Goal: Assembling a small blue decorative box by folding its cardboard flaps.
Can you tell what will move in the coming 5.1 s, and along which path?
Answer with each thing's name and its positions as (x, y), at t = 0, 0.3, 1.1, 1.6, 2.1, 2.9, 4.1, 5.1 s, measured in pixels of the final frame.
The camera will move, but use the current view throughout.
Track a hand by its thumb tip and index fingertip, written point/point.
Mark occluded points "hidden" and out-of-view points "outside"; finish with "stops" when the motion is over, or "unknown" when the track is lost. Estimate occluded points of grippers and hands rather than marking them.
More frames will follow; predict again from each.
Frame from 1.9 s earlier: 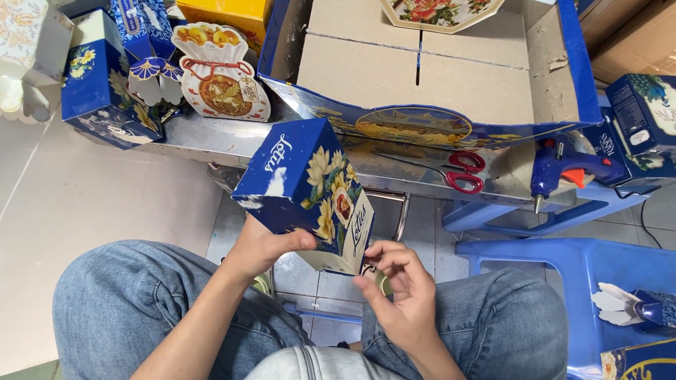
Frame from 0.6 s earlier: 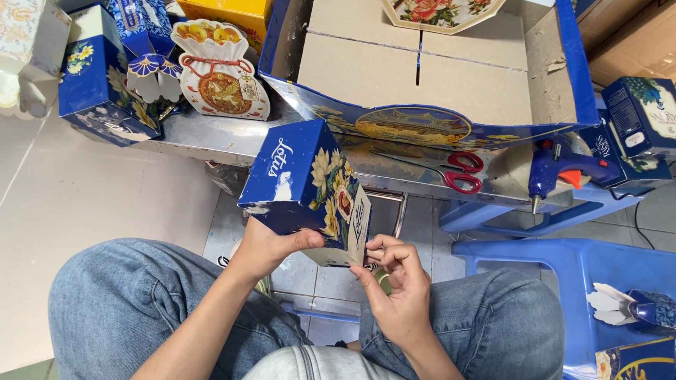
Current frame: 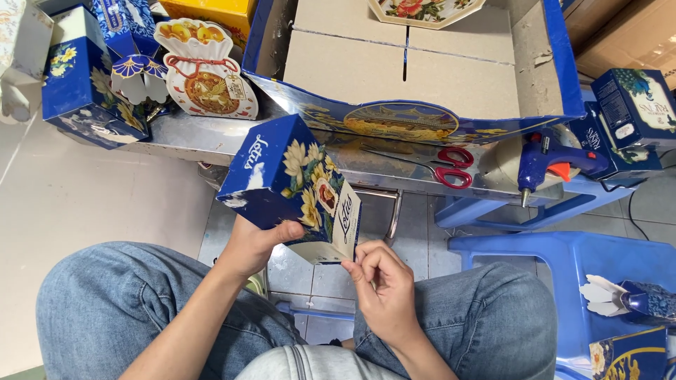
blue floral Lotus box: (295, 190) (293, 190) (295, 188) (296, 191) (294, 188) (288, 183) (305, 214) (302, 209)
left hand: (300, 226)/(295, 170) (298, 226)/(295, 170) (307, 228)/(299, 178) (313, 239)/(300, 193) (311, 235)/(300, 183) (288, 217)/(281, 169) (303, 203)/(312, 190) (302, 197)/(308, 194)
right hand: (348, 262)/(371, 283) (348, 266)/(372, 262) (351, 261)/(374, 257) (350, 262)/(367, 271) (352, 260)/(374, 259) (351, 259)/(384, 253) (341, 274)/(368, 269) (347, 262)/(367, 277)

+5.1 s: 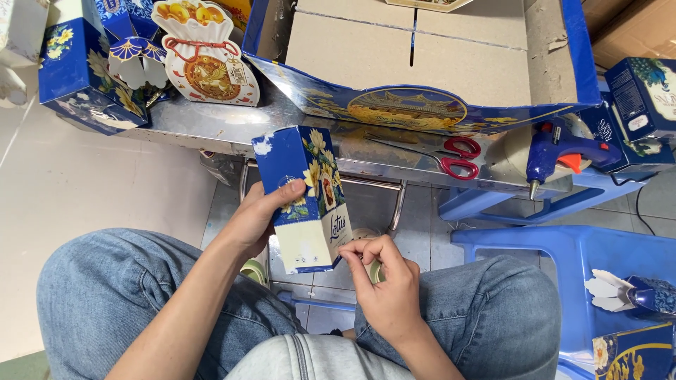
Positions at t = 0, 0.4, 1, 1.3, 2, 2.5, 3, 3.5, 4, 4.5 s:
blue floral Lotus box: (303, 198) (297, 179) (307, 179) (311, 183) (308, 178) (307, 181) (298, 175) (302, 184) (304, 190) (285, 172)
left hand: (304, 186)/(310, 183) (310, 206)/(299, 156) (328, 226)/(314, 185) (334, 231)/(302, 178) (332, 232)/(320, 190) (328, 238)/(314, 200) (298, 216)/(287, 162) (285, 207)/(294, 162) (298, 211)/(302, 162) (251, 188)/(277, 150)
right hand: (348, 253)/(369, 268) (336, 261)/(369, 254) (350, 247)/(372, 242) (349, 249)/(372, 248) (362, 242)/(378, 231) (358, 245)/(377, 251) (357, 254)/(387, 264) (363, 263)/(388, 259) (378, 268)/(375, 280) (370, 246)/(389, 261)

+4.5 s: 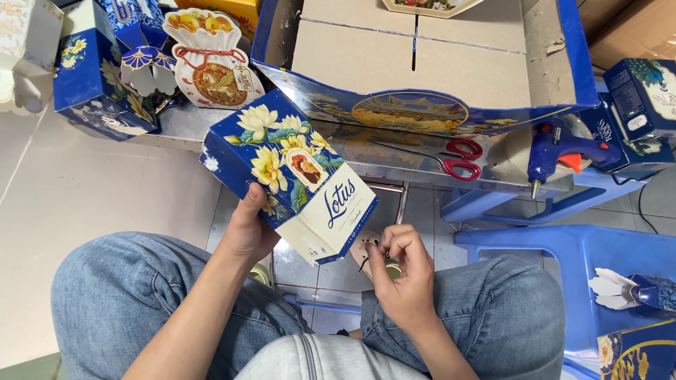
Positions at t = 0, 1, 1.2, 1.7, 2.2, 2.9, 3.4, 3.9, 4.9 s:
blue floral Lotus box: (292, 174) (303, 182) (304, 183) (312, 190) (302, 179) (315, 190) (317, 196) (335, 204) (334, 196)
left hand: (260, 189)/(283, 153) (293, 206)/(291, 156) (302, 211)/(298, 159) (321, 223)/(314, 170) (300, 203)/(291, 154) (327, 220)/(314, 165) (303, 199)/(307, 167) (312, 197)/(334, 180) (319, 207)/(304, 175)
right hand: (375, 246)/(395, 260) (373, 253)/(391, 260) (368, 254)/(388, 257) (369, 248)/(385, 263) (380, 245)/(392, 258) (371, 252)/(382, 260) (376, 249)/(382, 253) (360, 264)/(358, 243) (347, 262)/(360, 247)

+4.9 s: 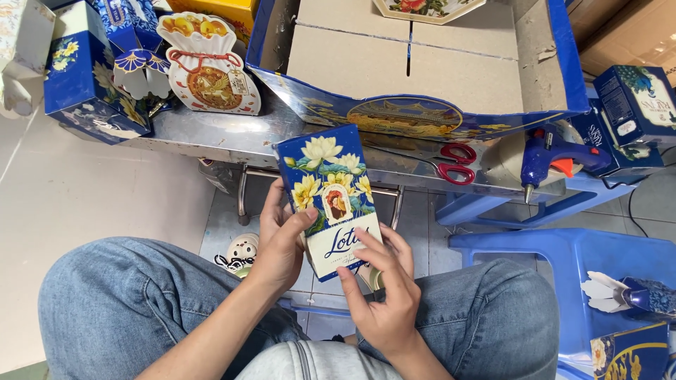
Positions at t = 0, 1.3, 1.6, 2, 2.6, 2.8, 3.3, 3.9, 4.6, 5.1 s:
left hand: (314, 211)/(299, 179) (332, 229)/(301, 191) (338, 233)/(304, 193) (341, 234)/(308, 196) (345, 235)/(310, 193) (344, 234)/(309, 193) (344, 235)/(310, 196) (348, 236)/(321, 196) (348, 238)/(322, 201) (326, 221)/(301, 182)
right hand: (343, 267)/(355, 252) (352, 254)/(376, 258) (353, 249)/(380, 252) (361, 249)/(378, 256) (362, 250)/(378, 259) (361, 249)/(380, 260) (360, 249)/(381, 254) (361, 251)/(377, 252) (357, 249)/(377, 258) (378, 239)/(397, 232)

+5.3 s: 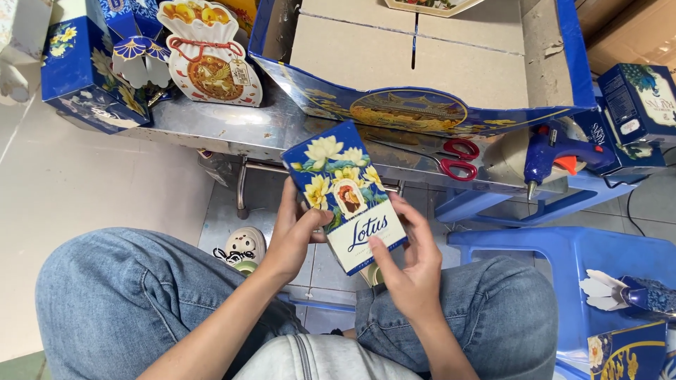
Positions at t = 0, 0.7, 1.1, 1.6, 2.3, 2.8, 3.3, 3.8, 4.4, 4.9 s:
blue floral Lotus box: (344, 196) (341, 208) (338, 207) (339, 208) (335, 207) (339, 211) (336, 213) (340, 217) (338, 216) (349, 224)
left hand: (326, 214)/(316, 179) (328, 208)/(327, 190) (324, 207)/(326, 190) (330, 208)/(320, 197) (326, 204)/(319, 195) (331, 208)/(318, 201) (325, 207)/(320, 202) (333, 214)/(320, 208) (330, 210)/(323, 204) (341, 221)/(331, 213)
right hand: (371, 240)/(393, 204) (349, 251)/(353, 237) (346, 255)/(344, 238) (339, 253)/(342, 245) (339, 257)/(339, 242) (338, 255)/(340, 247) (339, 259)/(337, 246) (342, 243)/(342, 239) (337, 256)/(336, 250) (345, 251)/(340, 244)

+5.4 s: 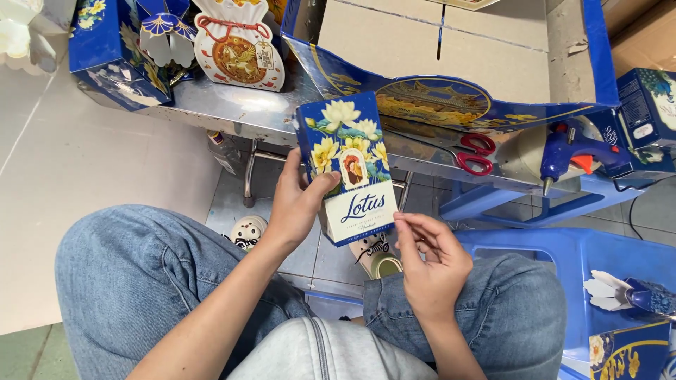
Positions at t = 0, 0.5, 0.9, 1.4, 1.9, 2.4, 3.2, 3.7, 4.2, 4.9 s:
blue floral Lotus box: (346, 169) (353, 171) (361, 187) (367, 211) (366, 217) (364, 217) (362, 214) stops
left hand: (336, 176)/(322, 155) (349, 185)/(325, 160) (354, 190)/(338, 166) (352, 196)/(357, 195) (353, 202)/(353, 211) (355, 202)/(346, 208) (351, 201)/(344, 203) stops
right hand: (398, 226)/(404, 217) (342, 255)/(383, 216) (336, 265)/(376, 237) (335, 279)/(381, 250) (332, 284)/(372, 264) (327, 282)/(375, 262) (326, 276)/(371, 261) (326, 283)/(375, 265) (321, 275)/(363, 259) (321, 284)/(376, 259)

